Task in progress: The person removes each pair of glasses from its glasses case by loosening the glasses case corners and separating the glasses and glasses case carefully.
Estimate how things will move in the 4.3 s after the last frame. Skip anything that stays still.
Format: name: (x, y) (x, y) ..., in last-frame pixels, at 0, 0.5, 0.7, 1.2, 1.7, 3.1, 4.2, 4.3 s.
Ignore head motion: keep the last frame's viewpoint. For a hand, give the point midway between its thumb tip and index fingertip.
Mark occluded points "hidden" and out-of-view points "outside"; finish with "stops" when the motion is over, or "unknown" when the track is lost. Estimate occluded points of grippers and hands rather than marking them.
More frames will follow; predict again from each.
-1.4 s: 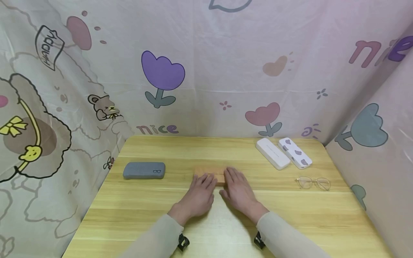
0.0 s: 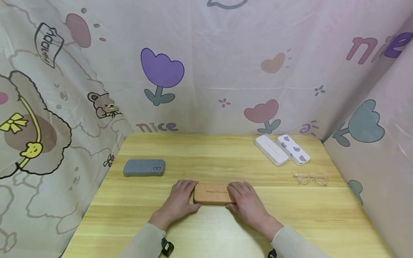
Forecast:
right hand: (223, 198) (225, 196) (225, 196) (225, 195) (224, 196) (224, 193) (227, 180) (227, 180)

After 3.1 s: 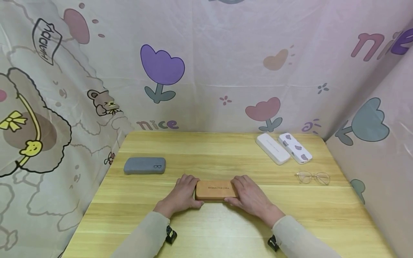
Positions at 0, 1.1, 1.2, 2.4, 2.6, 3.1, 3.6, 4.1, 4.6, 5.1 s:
blue-lens sunglasses: hidden (218, 191) (218, 191) (216, 190) (216, 190) (216, 190) (216, 190) (216, 190) (217, 190) (228, 194)
right hand: (225, 192) (228, 178) (228, 179) (214, 191) (215, 189) (218, 192) (219, 192) (217, 194) (216, 194) (229, 198)

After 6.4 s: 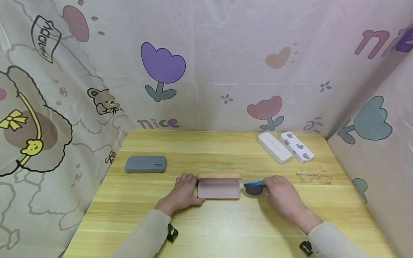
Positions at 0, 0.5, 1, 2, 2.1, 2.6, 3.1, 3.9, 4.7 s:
blue-lens sunglasses: (263, 187) (280, 185) (294, 187) (321, 189) (322, 189) (323, 191) (321, 191) (325, 192) (325, 192)
right hand: (263, 189) (281, 188) (294, 190) (324, 189) (325, 189) (328, 188) (324, 187) (288, 174) (239, 174)

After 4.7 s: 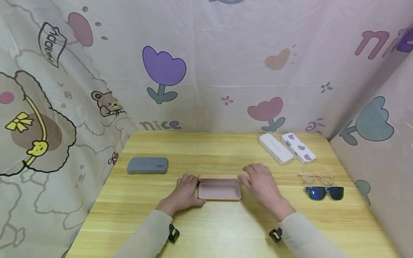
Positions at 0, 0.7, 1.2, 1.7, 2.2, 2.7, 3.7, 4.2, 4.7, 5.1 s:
right hand: (239, 174) (231, 181) (231, 183) (231, 184) (231, 186) (231, 188) (230, 191) (231, 192) stops

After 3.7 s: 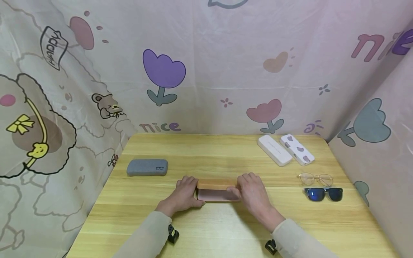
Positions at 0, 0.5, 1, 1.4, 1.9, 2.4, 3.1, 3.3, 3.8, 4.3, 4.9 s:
orange glasses case: (219, 191) (219, 190) (219, 190) (219, 190) (218, 190) (218, 190) (217, 188) (217, 188) (215, 187) (214, 187) (205, 186)
left hand: (199, 194) (199, 195) (199, 195) (199, 194) (199, 194) (199, 193) (203, 189) (207, 191) (215, 194) (217, 197) (210, 198)
right hand: (230, 192) (230, 193) (230, 194) (230, 196) (229, 199) (225, 194) (224, 192) (224, 192) (222, 191) (221, 192) (216, 195)

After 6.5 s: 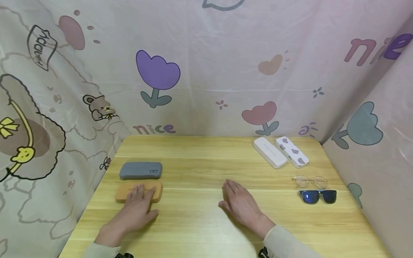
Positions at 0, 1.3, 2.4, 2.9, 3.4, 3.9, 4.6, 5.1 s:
plain white glasses case: (270, 153) (270, 152) (251, 158) (234, 170) (221, 182) (216, 190) (214, 194) (214, 194)
left hand: (151, 202) (146, 196) (148, 196) (164, 194) (188, 189) (196, 191) (195, 197) (195, 198)
right hand: (218, 195) (268, 156) (256, 166) (240, 175) (228, 186) (223, 193) (222, 197) (222, 197)

